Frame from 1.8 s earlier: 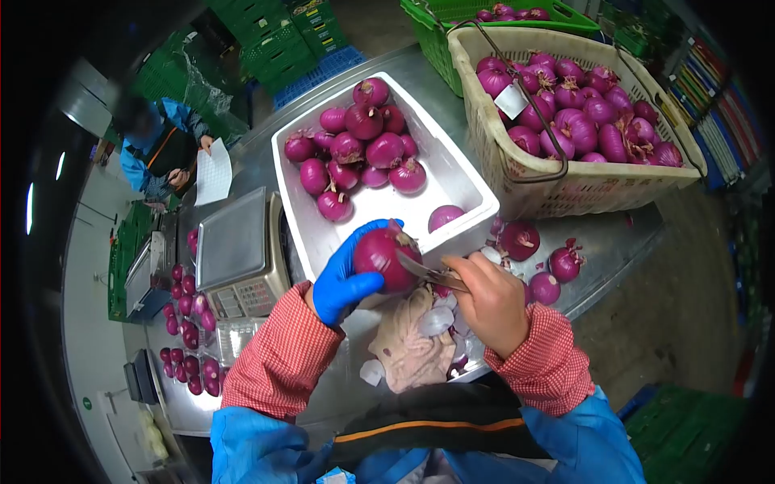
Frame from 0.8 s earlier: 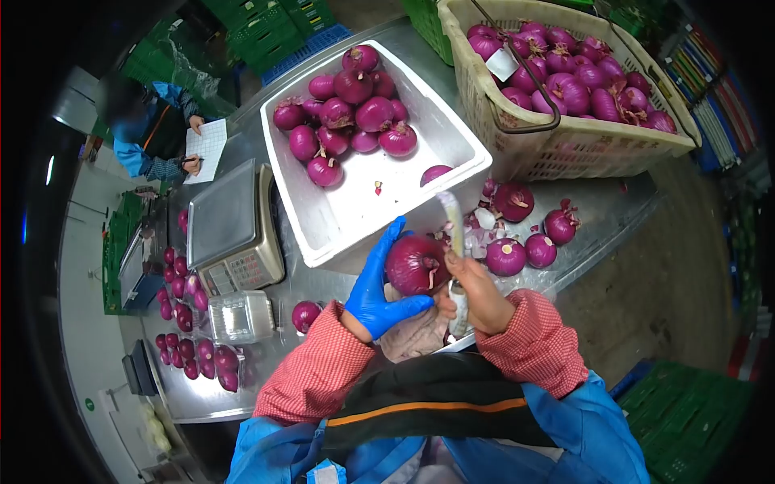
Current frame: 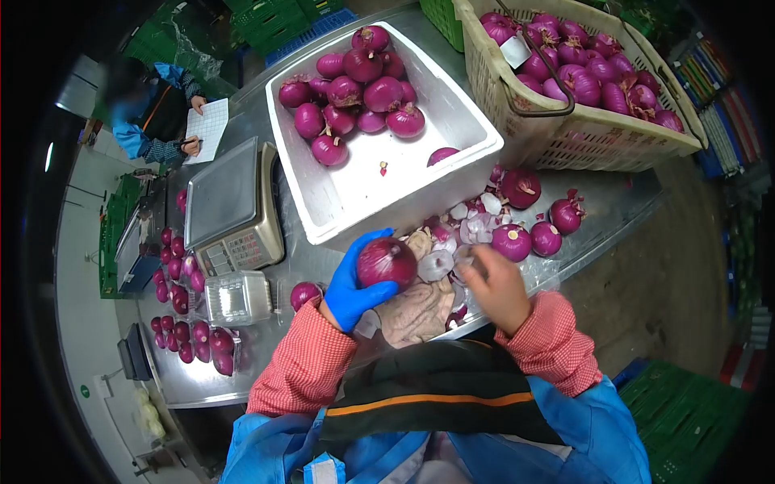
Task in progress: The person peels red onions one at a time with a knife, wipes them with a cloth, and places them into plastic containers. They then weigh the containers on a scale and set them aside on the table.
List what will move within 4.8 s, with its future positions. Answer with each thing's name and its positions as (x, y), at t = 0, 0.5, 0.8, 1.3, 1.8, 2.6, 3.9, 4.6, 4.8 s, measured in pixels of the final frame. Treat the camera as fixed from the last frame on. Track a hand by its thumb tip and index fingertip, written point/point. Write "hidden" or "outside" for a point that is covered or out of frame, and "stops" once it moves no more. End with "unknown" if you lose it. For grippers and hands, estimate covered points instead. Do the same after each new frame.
small knife: (442, 259) (429, 282) (421, 269) (408, 246) (392, 270) (351, 299) hidden (233, 330) (246, 344)
beige cloth: (414, 309) (397, 295) (384, 283) (407, 295) (388, 309) (390, 293) (390, 285) stops
red onion: (386, 265) (355, 305) (384, 315) (390, 293) (323, 306) (352, 313) (179, 282) (177, 297) hidden
red onion: (306, 296) (306, 296) (306, 296) (306, 296) (306, 296) (318, 324) (172, 295) (168, 304) hidden
clear plastic container: (308, 302) (308, 302) (308, 302) (308, 302) (308, 302) (339, 321) (180, 292) (177, 304) hidden
clear plastic container: (237, 298) (237, 298) (237, 298) (237, 298) (237, 298) (237, 298) (237, 298) (222, 301) (218, 311)
left hand: (396, 288)/(382, 230) (376, 323)/(352, 283) (413, 322)/(394, 274) (416, 311)/(393, 263) (340, 322)/(309, 286) (305, 314)/(311, 309) (170, 295)/(171, 292) (181, 314)/(177, 312) (172, 298)/(169, 292)
right hand: (457, 270)/(466, 257) (420, 321)/(422, 296) (389, 288)/(396, 269) (401, 300)/(413, 263) (391, 313)/(399, 293) (358, 313)/(367, 301) (298, 311)/(298, 305) (243, 320)/(241, 315) (255, 325)/(251, 323)

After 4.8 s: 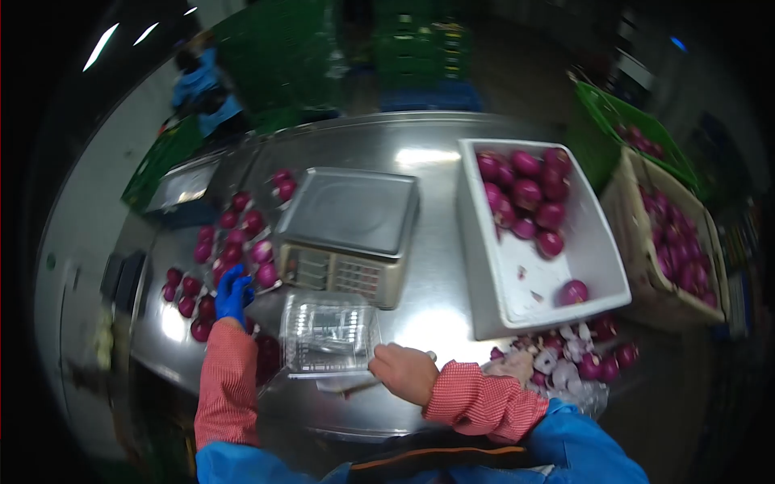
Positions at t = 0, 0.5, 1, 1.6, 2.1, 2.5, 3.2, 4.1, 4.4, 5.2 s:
small knife: (361, 387) (461, 402) (538, 376) (593, 339) (604, 370) (599, 348) (588, 361) (590, 357) (540, 399) (552, 341)
beige cloth: (511, 367) (511, 367) (511, 367) (511, 367) (511, 367) (511, 367) (511, 367) (511, 367) (513, 390) (528, 408)
clear plastic container: (329, 335) (449, 362) (466, 362) stops
red onion: (552, 181) (552, 181) (546, 178) (569, 333) (560, 358) (561, 361) (562, 372) (555, 354) (503, 355) (531, 398)
left hand: (242, 278)/(237, 267) (531, 222)/(541, 190) (567, 201)/(558, 160) (595, 366)/(598, 307) (590, 369)/(584, 326) (580, 390)/(577, 327) (586, 396)/(583, 342) (580, 371)/(566, 327) (501, 342)/(512, 339) (543, 399)/(545, 376)
right hand: (383, 372)/(381, 368) (469, 406)/(473, 380) (541, 378)/(546, 363) (612, 344)/(616, 325) (603, 370)/(617, 342) (593, 360)/(576, 367) (594, 366)/(596, 357) (591, 365)/(594, 350) (543, 403)/(553, 384) (545, 365)/(537, 361)

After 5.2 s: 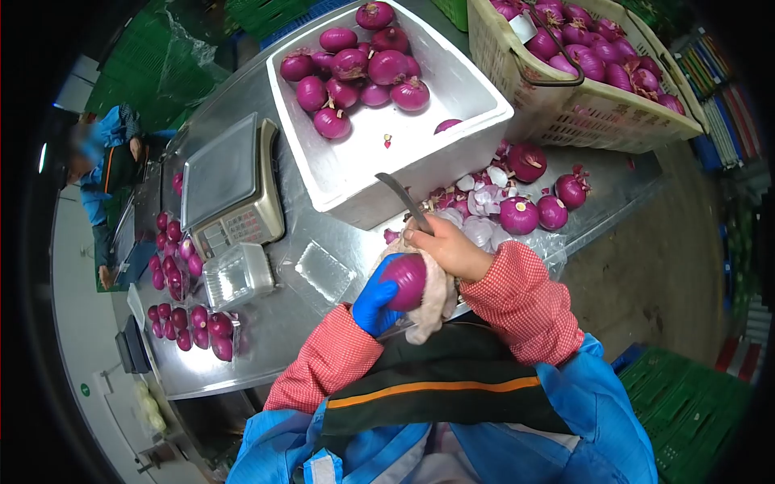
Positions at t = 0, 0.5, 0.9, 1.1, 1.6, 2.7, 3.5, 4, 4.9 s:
small knife: (408, 203) (412, 211) (428, 219) (393, 267) (433, 209) hidden hidden (476, 174) (505, 162)
beige cloth: (434, 290) (431, 287) (429, 276) (425, 263) (436, 273) (419, 262) stops
red onion: (404, 282) (405, 276) (407, 253) (404, 252) (400, 265) (310, 273) (310, 273) (310, 273) hidden
red onion: (349, 64) (349, 64) (349, 64) (349, 64) (349, 64) (349, 64) (350, 55) (398, 149) (439, 163)
left hand: (391, 284)/(413, 250) (415, 294)/(411, 249) (397, 240)/(415, 228) (390, 237)/(405, 237) (371, 251)/(396, 247) (280, 216)/(263, 191) (356, 72)/(350, 42) (419, 142)/(404, 111) (435, 171)/(438, 128)
right hand: (406, 236)/(404, 233) (419, 238)/(422, 233) (420, 232)/(428, 212) (401, 265)/(416, 231) (427, 234)/(441, 217) (416, 306)/(423, 296) (448, 246)/(449, 239) (454, 199)/(450, 204) (502, 181)/(495, 171)

